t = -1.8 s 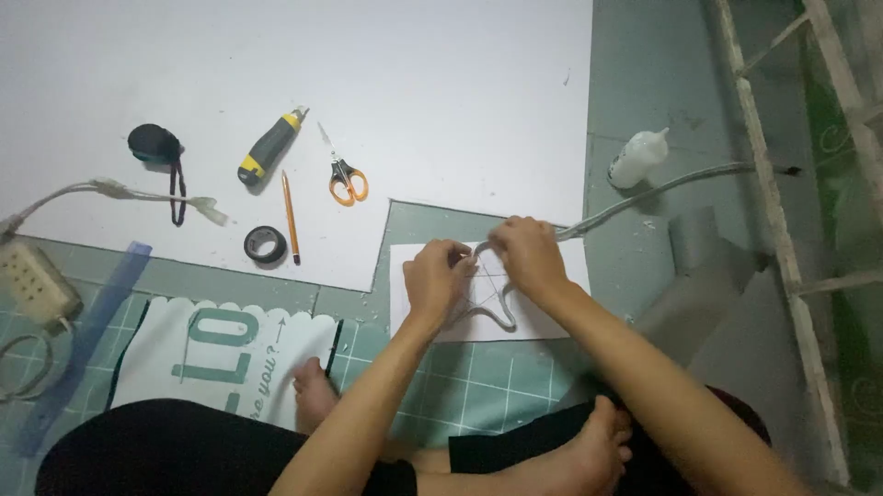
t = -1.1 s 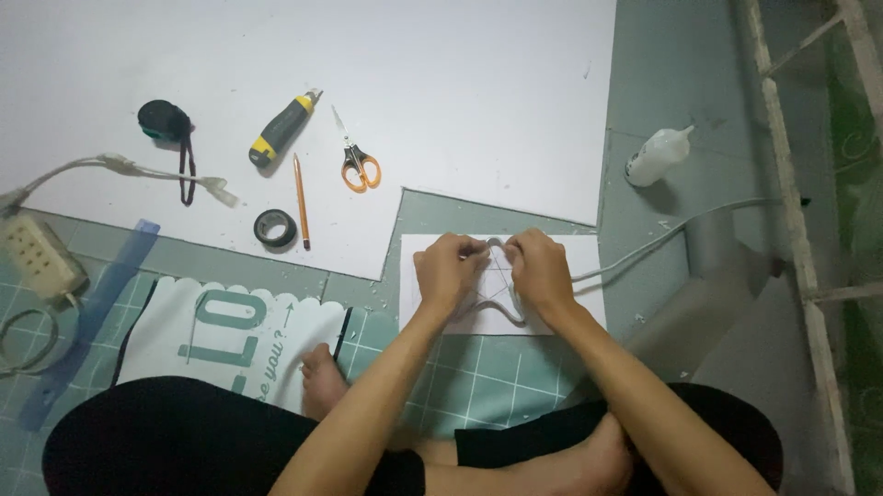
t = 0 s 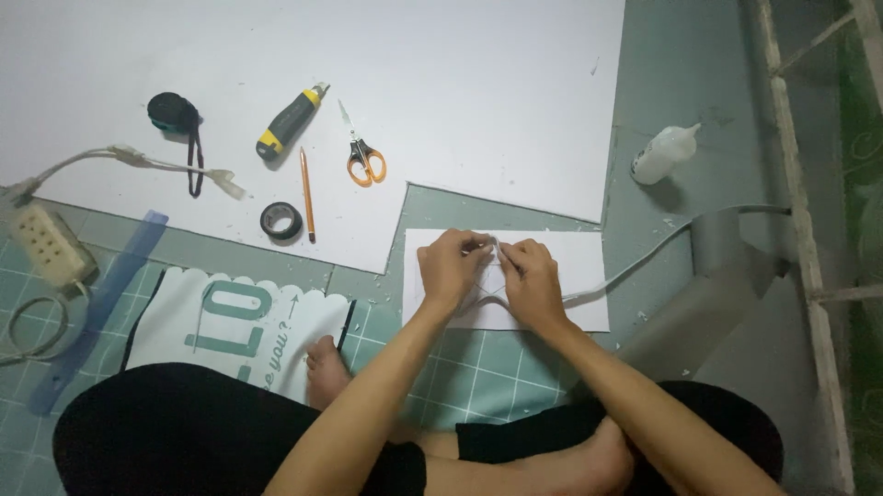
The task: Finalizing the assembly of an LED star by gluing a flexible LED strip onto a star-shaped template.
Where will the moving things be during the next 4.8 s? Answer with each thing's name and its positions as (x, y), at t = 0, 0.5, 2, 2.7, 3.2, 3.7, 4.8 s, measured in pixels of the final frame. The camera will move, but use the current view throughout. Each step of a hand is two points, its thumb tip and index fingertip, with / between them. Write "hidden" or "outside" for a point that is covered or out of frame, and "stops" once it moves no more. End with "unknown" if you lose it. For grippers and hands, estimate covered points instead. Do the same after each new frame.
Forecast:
flexible grey LED strip: (499, 300) (502, 302) (501, 302) (513, 289) (512, 289) (501, 305) (503, 308)
left hand: (486, 254)/(487, 242) (490, 254)/(497, 237) (494, 263)/(502, 255) (484, 265)/(499, 257) (487, 264)/(504, 257) (476, 254)/(495, 234) (487, 255)/(495, 247)
right hand: (502, 255)/(497, 251) (504, 263)/(502, 257) (517, 272)/(510, 271) (528, 286)/(517, 275) (545, 258)/(527, 264) (506, 267)/(497, 258) (504, 264)/(498, 263)

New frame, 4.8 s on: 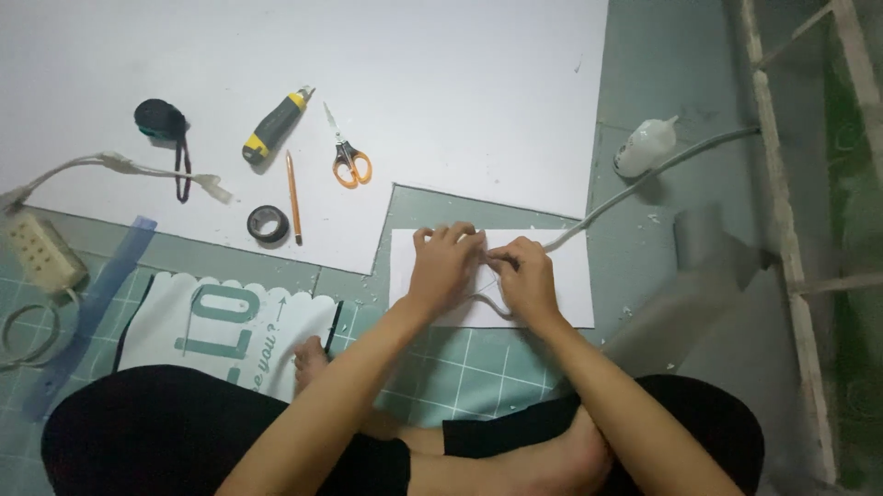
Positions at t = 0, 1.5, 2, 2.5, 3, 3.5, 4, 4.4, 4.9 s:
flexible grey LED strip: (494, 304) (494, 294) stops
white glue bottle: (644, 147) (644, 147) (644, 147) (682, 136) (712, 181) (704, 182) stops
left hand: (477, 251)/(485, 243) (476, 255)/(475, 247) (482, 262)/(477, 253) stops
right hand: (495, 260)/(488, 259) (501, 270)/(489, 265) (594, 200)/(603, 199) (655, 129)/(701, 130) (675, 186)/(734, 178) (581, 238)/(606, 219) (501, 272)/(493, 262) stops

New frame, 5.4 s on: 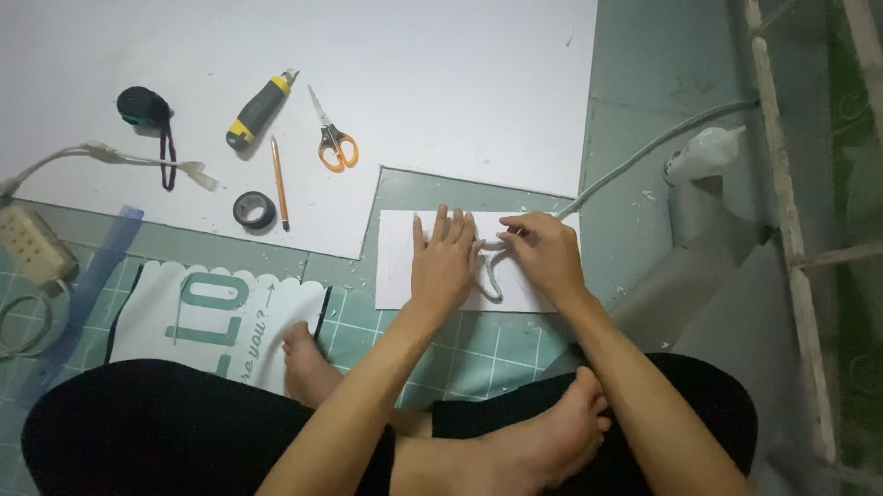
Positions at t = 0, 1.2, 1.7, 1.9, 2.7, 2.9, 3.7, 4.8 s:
left hand: (481, 241)/(470, 218) (478, 238)/(468, 219) (478, 239)/(462, 226) (476, 237)/(464, 220) (480, 242)/(463, 226) (473, 239)/(465, 223) (454, 240)/(458, 229) (478, 232)/(477, 231)
right hand: (506, 238)/(500, 225) (504, 231)/(503, 229) (513, 222)/(505, 221) (509, 230)/(504, 224) (517, 222)/(510, 215) (511, 226)/(511, 219) (486, 246)/(480, 237) (496, 247)/(491, 242)

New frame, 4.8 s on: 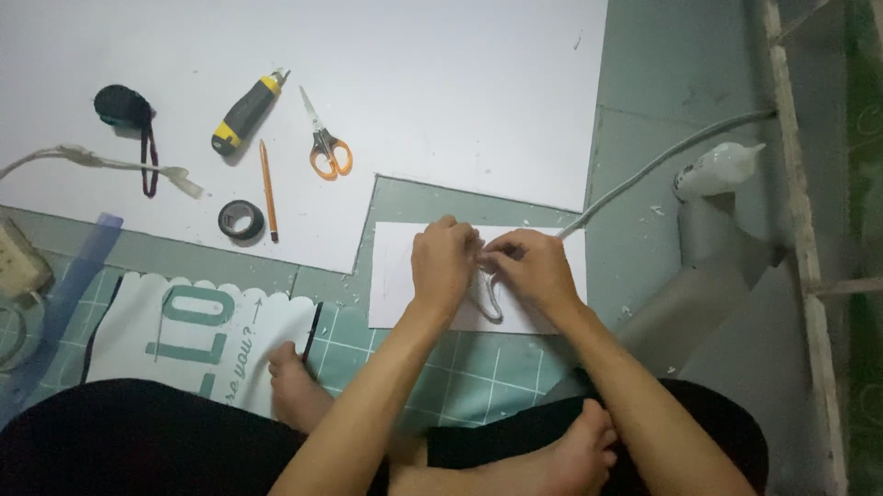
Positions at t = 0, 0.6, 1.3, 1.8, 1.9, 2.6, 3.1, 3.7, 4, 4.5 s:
left hand: (475, 242)/(473, 242) (479, 260)/(471, 237) (483, 258)/(470, 236) (471, 248)/(467, 231) (469, 248)/(471, 235) (461, 244)/(468, 230) (464, 238)/(466, 227) (455, 240)/(459, 226) (450, 242)/(453, 227) (458, 251)/(457, 236)
right hand: (493, 259)/(488, 254) (498, 239)/(504, 239) (540, 216)/(529, 206) (536, 213)/(530, 213) (537, 213)/(531, 210) (514, 230)/(513, 230) (509, 247)/(497, 232) (484, 264)/(472, 252) stops

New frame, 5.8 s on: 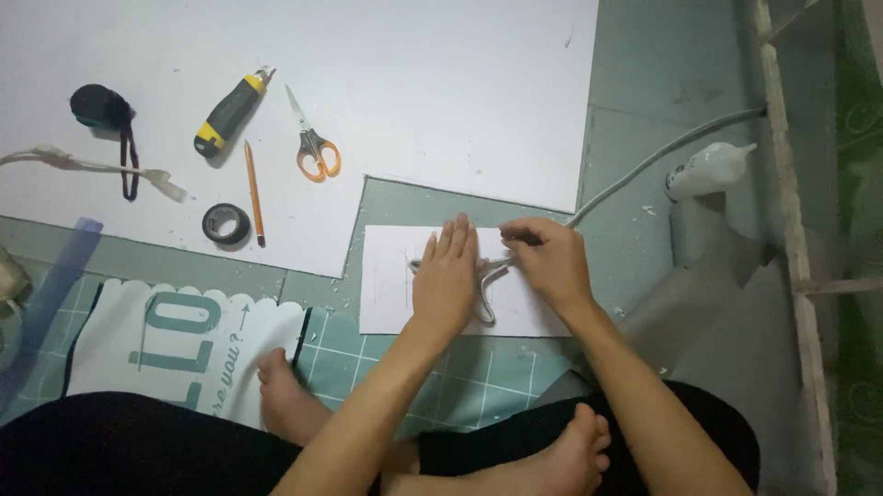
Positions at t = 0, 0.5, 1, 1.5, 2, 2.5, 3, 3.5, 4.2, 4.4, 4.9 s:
flexible grey LED strip: (483, 282) (481, 286) (482, 283) (482, 284) (485, 282) (487, 286) (494, 280) (495, 265) stops
white star template board: (469, 281) (469, 281) (469, 281) (469, 281) (469, 281) (469, 281) (469, 281) (469, 281) (469, 281) (469, 281) (488, 279)
left hand: (483, 261)/(470, 226) (466, 262)/(477, 257) (451, 248)/(463, 242) (466, 265)/(449, 238) (472, 260)/(452, 237) (435, 267)/(438, 257) (436, 260)/(435, 253) (455, 297)/(452, 247) (448, 304)/(436, 247) (441, 301)/(435, 248) (383, 225)/(385, 217)
right hand: (513, 245)/(502, 229) (513, 242)/(507, 222) (508, 237)/(505, 231) (508, 250)/(501, 234) (498, 256)/(490, 249) (488, 264)/(481, 256) (501, 255)/(496, 251) (533, 267)/(529, 263) (529, 273)/(522, 262) (515, 272)/(513, 261) (591, 252)/(581, 248)

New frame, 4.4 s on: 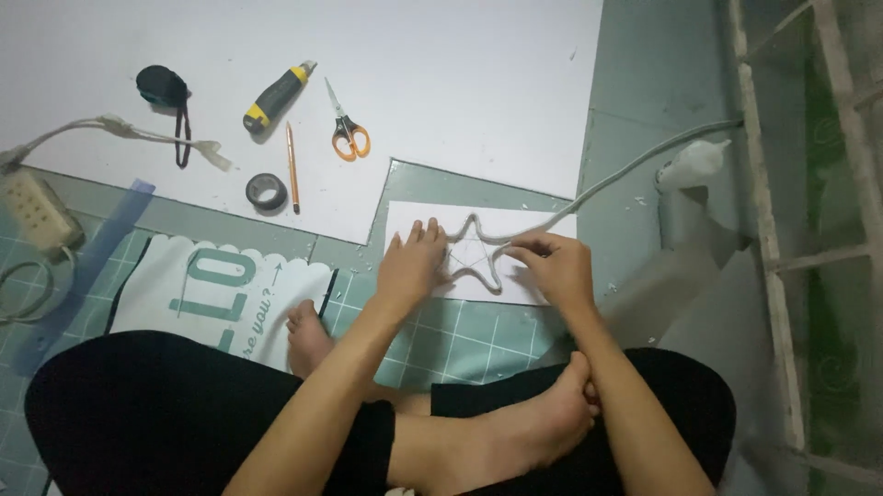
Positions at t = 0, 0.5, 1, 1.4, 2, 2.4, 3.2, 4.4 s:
flexible grey LED strip: (494, 258) (497, 254) (497, 254) (497, 254) (472, 241) (459, 248) (451, 252) (469, 259)
white star template board: (480, 254) (491, 253) (496, 252) (497, 253) (470, 242) (459, 248) (459, 249) (461, 257)
left hand: (445, 281)/(442, 233) (397, 207)/(398, 200) (369, 222)/(360, 218) (406, 237)/(381, 236) (387, 213)/(369, 220) (373, 215)/(349, 222) (424, 229)/(425, 220) (449, 240)/(454, 229)
right hand: (515, 254)/(513, 244) (584, 239)/(575, 237) (566, 257)/(569, 252) (559, 262)/(562, 270) (560, 250)/(560, 265) (552, 255)/(549, 267) (548, 253)/(543, 253) (523, 242)/(510, 229)

